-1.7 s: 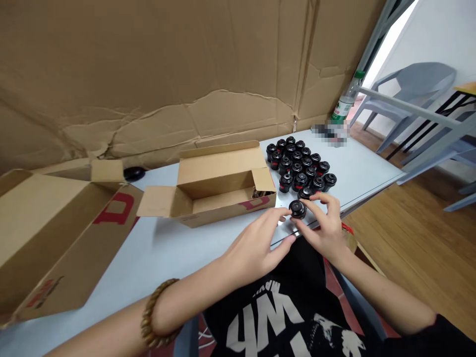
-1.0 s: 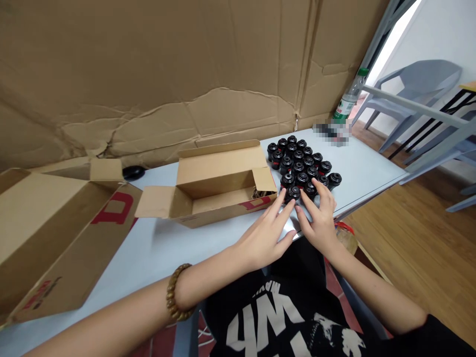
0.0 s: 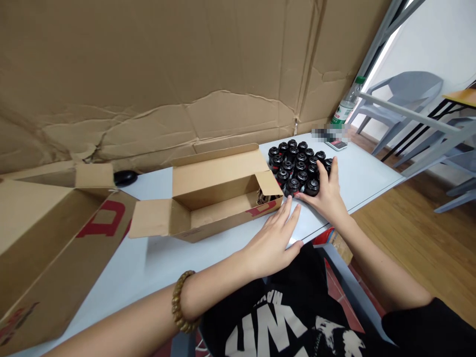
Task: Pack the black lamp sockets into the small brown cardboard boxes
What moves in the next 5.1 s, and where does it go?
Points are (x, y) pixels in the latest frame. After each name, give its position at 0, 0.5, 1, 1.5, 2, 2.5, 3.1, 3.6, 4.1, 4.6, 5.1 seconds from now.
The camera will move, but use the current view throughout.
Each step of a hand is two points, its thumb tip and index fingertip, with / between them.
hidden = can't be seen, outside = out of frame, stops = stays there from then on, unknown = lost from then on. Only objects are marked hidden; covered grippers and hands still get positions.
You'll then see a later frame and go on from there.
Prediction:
small brown cardboard box: (222, 199) (222, 199) (210, 188) (204, 188) (200, 189) (205, 194) (202, 189) (210, 186) (218, 188) (221, 188) (222, 188)
black lamp socket: (293, 186) (293, 186) (293, 186) (293, 186) (293, 186) (293, 186) (289, 188) (194, 188) (213, 170) (213, 173) (211, 183)
left hand: (300, 242)/(303, 205) (299, 247)/(308, 220) (239, 210)/(252, 210) (185, 183)/(190, 189) (160, 175)/(165, 179) (164, 176)/(169, 178) (158, 174)/(160, 170) (160, 177)/(148, 168) (180, 174)/(184, 187) (179, 173)/(183, 190) (174, 177)/(165, 196)
right hand: (295, 193)/(316, 160) (317, 171)/(337, 138) (252, 193)/(253, 181) (260, 160)/(249, 160) (249, 168)/(247, 172) (278, 153)/(266, 151) (299, 189)/(287, 185) (188, 196)/(212, 173) (206, 179)/(207, 172) (210, 180)/(205, 176) (209, 194)/(197, 181)

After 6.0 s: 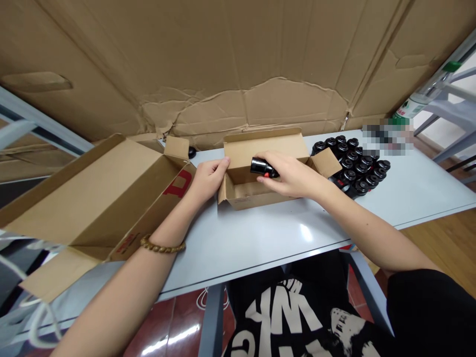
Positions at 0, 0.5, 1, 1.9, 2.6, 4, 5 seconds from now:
black lamp socket: (264, 168) (263, 164) (263, 166) (266, 167) (246, 182) (238, 185) (238, 185)
right hand: (260, 178)/(251, 165) (259, 174)/(251, 159) (257, 174)/(251, 162) (259, 174)/(253, 165) (249, 189)/(239, 182) (282, 128)/(274, 123) (295, 113)/(292, 105)

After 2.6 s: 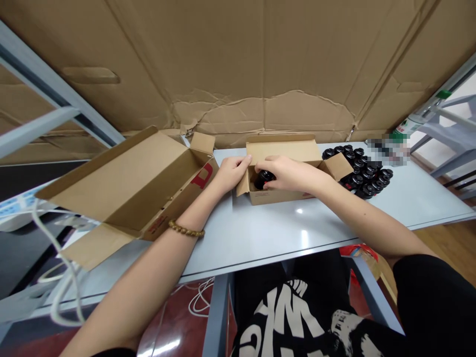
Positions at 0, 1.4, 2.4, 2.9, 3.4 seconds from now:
black lamp socket: hidden hidden (319, 120) (273, 158) (269, 163)
right hand: (266, 185)/(257, 178) (301, 132)/(293, 127) (316, 120)/(312, 114) (272, 166)/(266, 157) (268, 167)/(258, 161)

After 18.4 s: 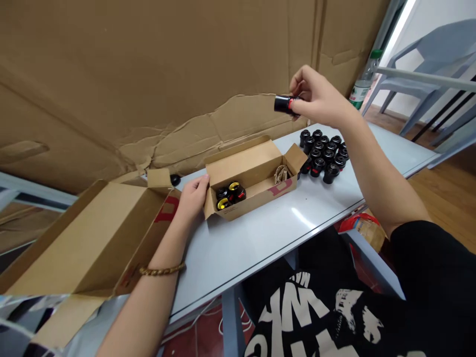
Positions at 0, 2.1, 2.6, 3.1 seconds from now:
black lamp socket: (287, 105) (240, 158) (242, 153) (245, 156)
right hand: (284, 110)/(282, 98) (236, 171)/(229, 156) (237, 158)/(233, 149) (237, 169)/(241, 161)

